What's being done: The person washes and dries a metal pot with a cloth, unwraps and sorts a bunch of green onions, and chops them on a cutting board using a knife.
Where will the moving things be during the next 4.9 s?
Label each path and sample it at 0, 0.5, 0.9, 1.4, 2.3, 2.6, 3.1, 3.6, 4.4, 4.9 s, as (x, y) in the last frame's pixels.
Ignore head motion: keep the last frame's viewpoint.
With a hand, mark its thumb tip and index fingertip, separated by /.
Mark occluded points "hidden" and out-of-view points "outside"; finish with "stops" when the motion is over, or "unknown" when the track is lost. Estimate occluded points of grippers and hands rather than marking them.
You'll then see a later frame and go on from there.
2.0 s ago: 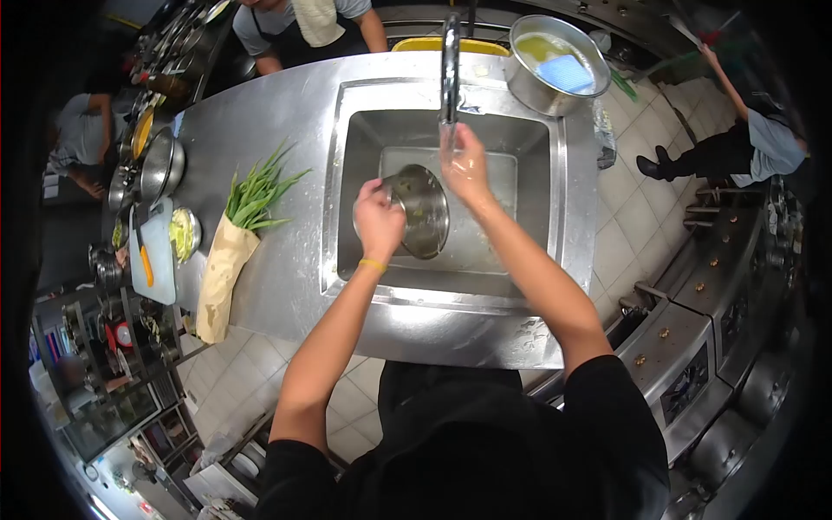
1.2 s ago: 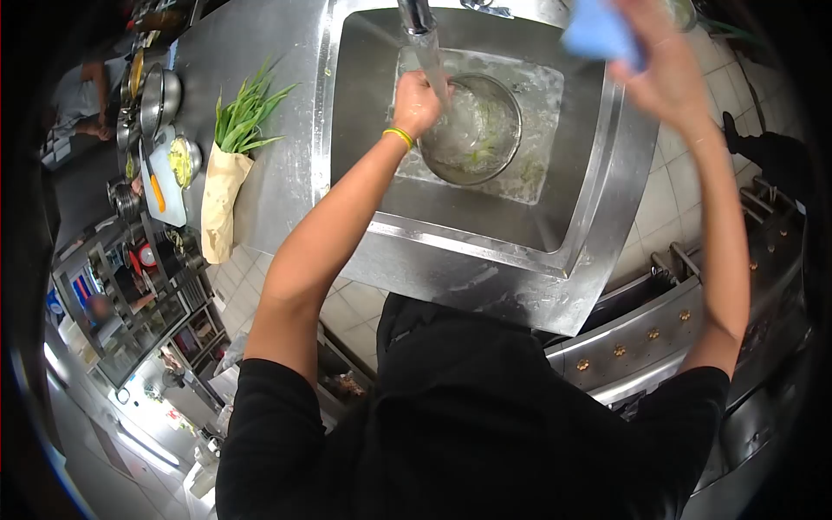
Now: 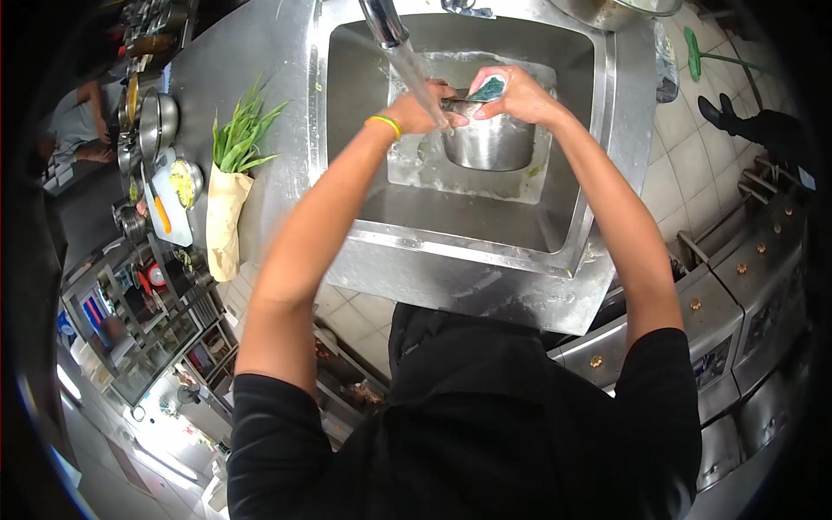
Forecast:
steel pot: (489, 133) (482, 141) (435, 127) (429, 145) (472, 135) (448, 139) (444, 137) (455, 134) (431, 141) (449, 141)
blue sponge with green scouring side: (487, 88) (469, 156) (411, 155) (418, 161) outside outside stops
left hand: (462, 125)/(450, 94) (460, 171)/(450, 147) (409, 167)/(398, 148) (404, 181)/(396, 159) (459, 109)/(434, 128) (413, 116)/(415, 147) (433, 181)/(415, 171) (438, 186)/(424, 173) (405, 184)/(396, 174) (452, 170)/(441, 151)
right hand: (478, 117)/(475, 95) (466, 144)/(454, 141) (413, 162)/(399, 160) (424, 156)/(417, 157) outside (439, 101)/(412, 102) (440, 114)/(432, 108) (420, 142)/(421, 139) (491, 152)/(470, 155) (454, 91)/(460, 90)

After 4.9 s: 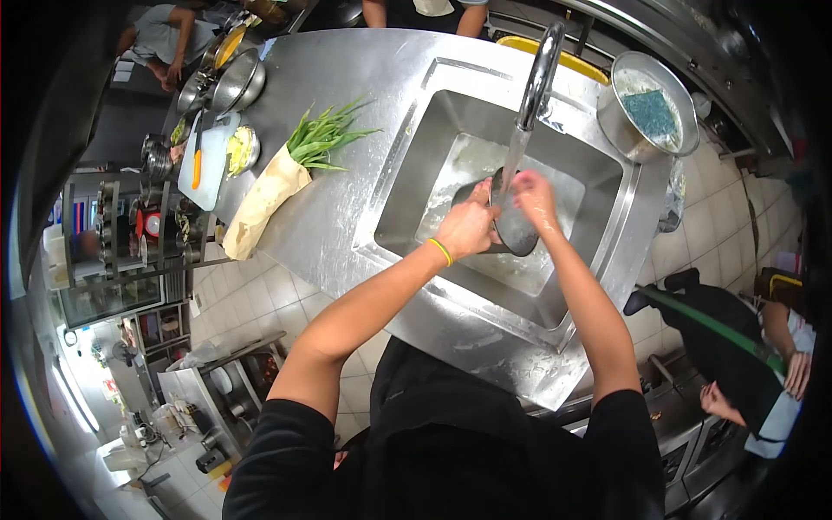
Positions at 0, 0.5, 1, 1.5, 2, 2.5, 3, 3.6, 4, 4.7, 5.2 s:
steel pot: (499, 214) (485, 210) (443, 219) (469, 211) (511, 222) (479, 215) (489, 235) (446, 198) (449, 188) (448, 189) (484, 200)
left hand: (493, 238)/(491, 220) (462, 235)/(466, 225) (422, 243)/(431, 235) (442, 229)/(451, 218) (503, 210)/(485, 209) (426, 197)/(442, 226) (417, 232)/(446, 274) (375, 327)/(382, 321) (379, 330)/(385, 323) (392, 324)/(397, 325) (368, 323)/(371, 321)
right hand: (511, 179)/(514, 180) (524, 239)/(503, 232) (476, 249)/(457, 239) (486, 242)/(475, 233) (550, 116)/(548, 119) (535, 145)/(526, 154) (529, 210)/(513, 208) (488, 182)/(473, 179) (480, 173)/(461, 170) (474, 172)/(456, 168) (513, 191)/(492, 186)

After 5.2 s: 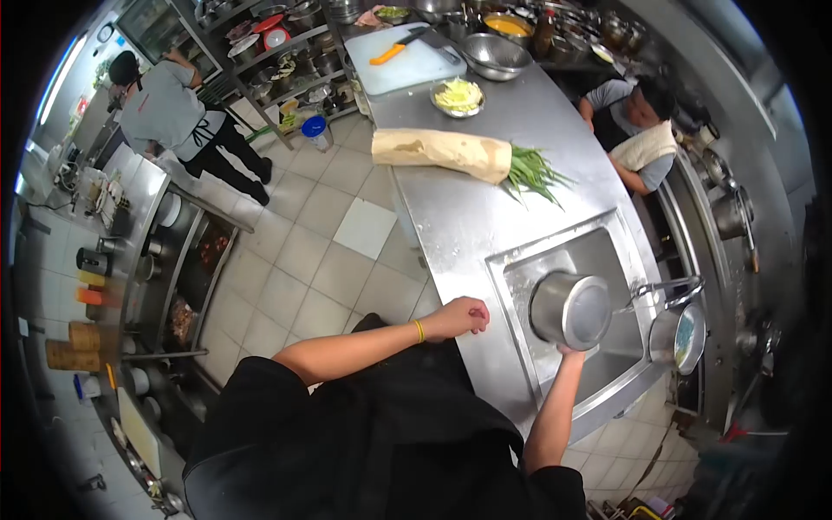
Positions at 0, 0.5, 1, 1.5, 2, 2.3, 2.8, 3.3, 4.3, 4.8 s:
steel pot: (569, 309) (442, 280) (291, 214) (223, 84) (271, 43) (239, 46) (245, 71) (230, 102) (201, 380) (272, 370)
purple cloth: hidden hidden hidden outside (271, 23) (266, 48) (261, 94) (259, 147) (212, 388) (285, 381)
left hand: (485, 325)/(486, 325) (433, 252)/(446, 241) (260, 219)/(270, 221) (214, 120)/(205, 116) (250, 53)/(253, 53) (215, 63)/(219, 65) (230, 98)/(225, 90) (208, 135)/(204, 130) (201, 359)/(215, 381) (265, 348)/(281, 365)
right hand: (592, 320)/(580, 306) (483, 266)/(490, 279) (525, 182)/(538, 181) outside (259, 39)/(262, 20) (300, 20)/(298, 27) (275, 103)/(280, 103) (252, 120)/(256, 123) (204, 396)/(221, 383) (269, 372)/(275, 363)

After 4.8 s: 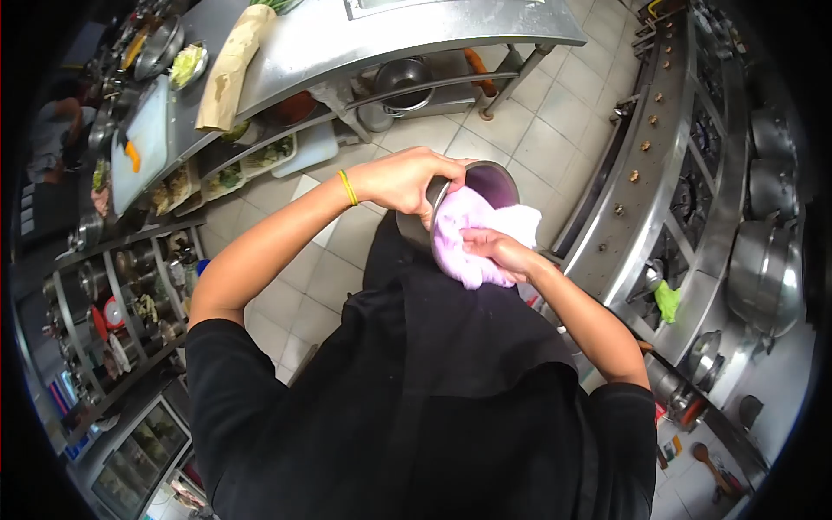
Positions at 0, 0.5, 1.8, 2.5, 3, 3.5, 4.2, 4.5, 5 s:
steel pot: (458, 211) (408, 114) (397, 74) (430, 76) (516, 92) (513, 148) (352, 37) (327, 54) (305, 99)
purple cloth: (476, 237) (456, 72) (405, 99) (470, 107) (513, 124) (533, 138) (407, 6) (352, 54) (332, 135)
left hand: (424, 222)/(448, 191) (365, 115)/(379, 81) (370, 80)/(418, 17) (400, 79)/(412, 52) (495, 107)/(500, 78) (497, 134)/(496, 101) (313, 81)/(297, 62) (279, 102)/(264, 86) (263, 133)/(261, 110)
right hand: (463, 248)/(450, 241) (443, 116)/(426, 101) (396, 104)/(389, 60) (450, 133)/(457, 123) (502, 95)/(483, 96) (504, 138)/(484, 126) (346, 63)/(347, 45) (338, 80)/(319, 73) (320, 144)/(328, 141)

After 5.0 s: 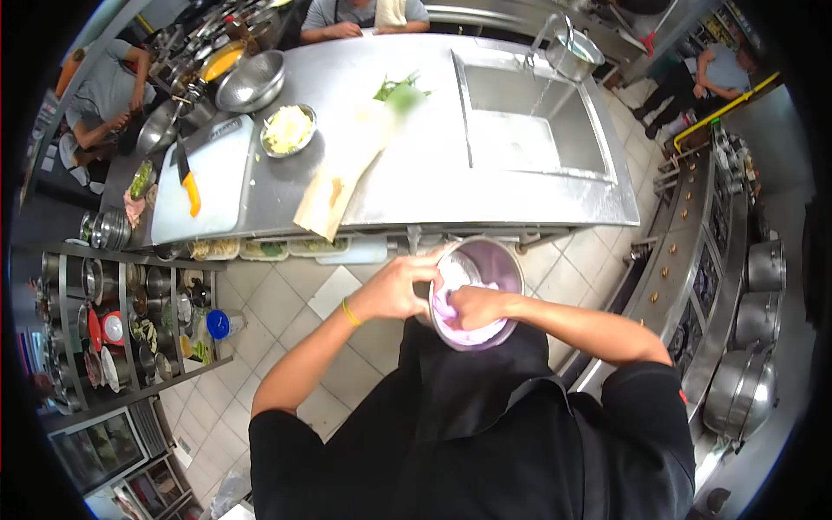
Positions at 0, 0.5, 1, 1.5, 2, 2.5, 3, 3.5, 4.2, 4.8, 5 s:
steel pot: (474, 294) (426, 285) (348, 303) (249, 191) (255, 182) stops
purple cloth: (468, 313) (431, 347) hidden hidden hidden hidden hidden hidden hidden hidden hidden
left hand: (430, 311)/(434, 289) (394, 323)/(385, 302) (332, 352)/(319, 351) (258, 217)/(246, 217) (357, 300)/(336, 304) (451, 376)/(431, 377) (433, 401)/(417, 397) (181, 449)/(175, 440) unknown
right hand: (459, 321)/(460, 315) (486, 294)/(460, 287) unknown

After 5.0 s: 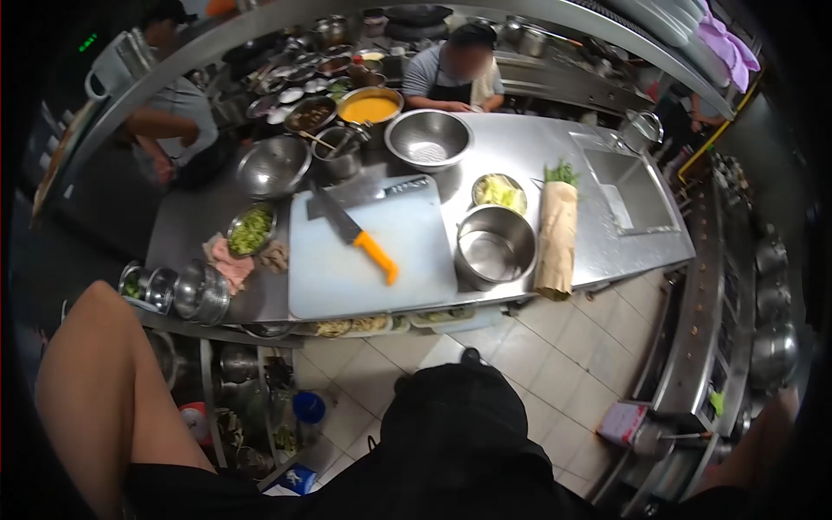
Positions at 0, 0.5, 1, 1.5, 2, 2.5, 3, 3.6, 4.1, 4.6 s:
orange-handled knife: (358, 237) (358, 237) (356, 230) (448, 256) (643, 304) (637, 315) (582, 270) (589, 292) (369, 242) (467, 219)
thin rubber band: hidden hidden hidden hidden hidden (575, 214) (582, 208) (460, 142) (311, 276) (545, 305)
right hand: (612, 254)/(596, 229) (588, 235)/(591, 224) (554, 270)/(550, 256) (564, 311)/(559, 283) (636, 313)/(636, 305) (627, 318)/(626, 315) (580, 274)/(578, 264) (582, 318)/(583, 291) (386, 264)/(377, 238) (538, 323)/(530, 318)

